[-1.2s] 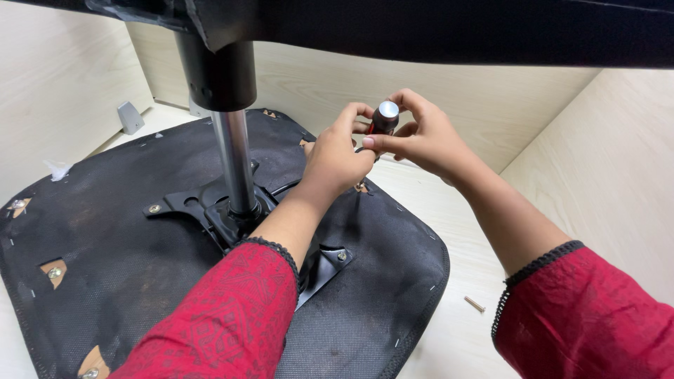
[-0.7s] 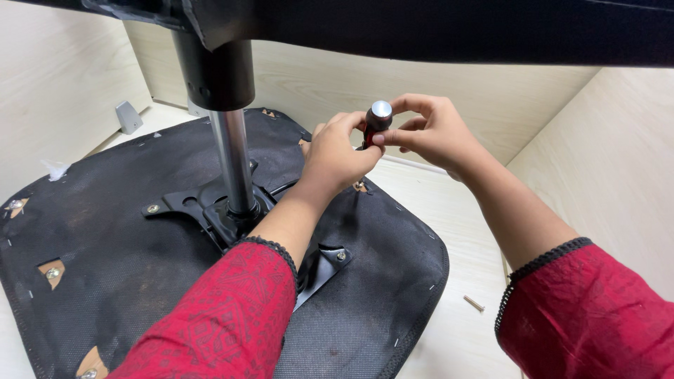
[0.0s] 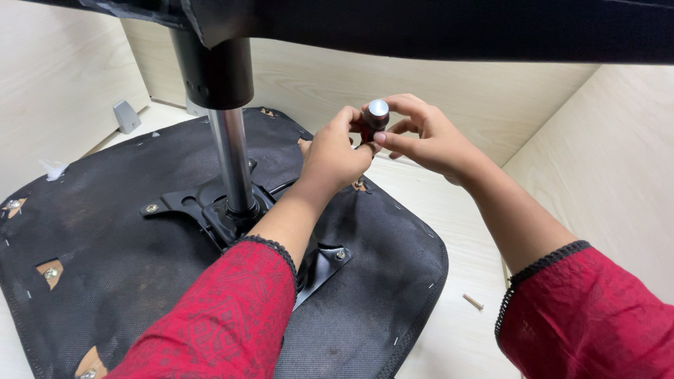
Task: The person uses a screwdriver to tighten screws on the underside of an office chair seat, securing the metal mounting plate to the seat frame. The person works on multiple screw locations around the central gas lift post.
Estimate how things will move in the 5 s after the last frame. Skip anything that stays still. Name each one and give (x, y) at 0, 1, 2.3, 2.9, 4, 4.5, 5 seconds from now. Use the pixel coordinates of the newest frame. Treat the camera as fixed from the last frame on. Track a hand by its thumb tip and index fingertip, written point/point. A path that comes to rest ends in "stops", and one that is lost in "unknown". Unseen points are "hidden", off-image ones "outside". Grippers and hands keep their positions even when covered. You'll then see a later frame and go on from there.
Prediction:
left hand: (377, 147)/(369, 124) (382, 149)/(369, 120) (380, 151)/(367, 119) (388, 152)/(368, 117) (388, 157)/(366, 115) (379, 151)/(369, 126) (390, 157)/(365, 127)
right hand: (372, 141)/(369, 110) (373, 146)/(380, 119) (370, 146)/(382, 120) (378, 148)/(378, 123) (374, 149)/(387, 130) (381, 147)/(376, 114) (373, 147)/(382, 124)

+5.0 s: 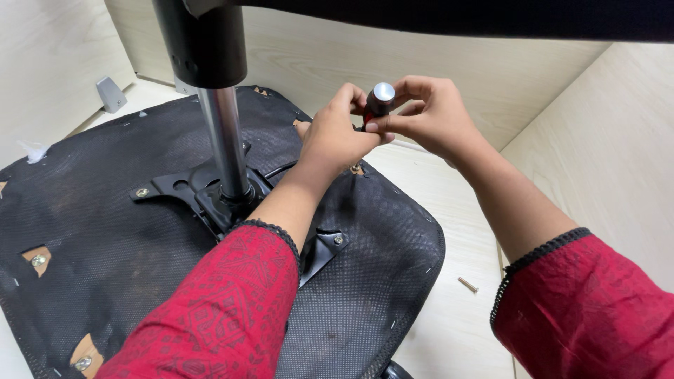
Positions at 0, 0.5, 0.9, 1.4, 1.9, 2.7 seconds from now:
left hand: (389, 137)/(364, 105) (372, 127)/(361, 105) (374, 124)/(361, 104) (376, 128)/(365, 101) (376, 127)/(363, 103) (370, 130)/(361, 93)
right hand: (373, 127)/(381, 103) (372, 124)/(379, 85) (371, 115)/(370, 88) (366, 122)/(380, 102) (374, 113)/(377, 71) (363, 124)/(382, 97)

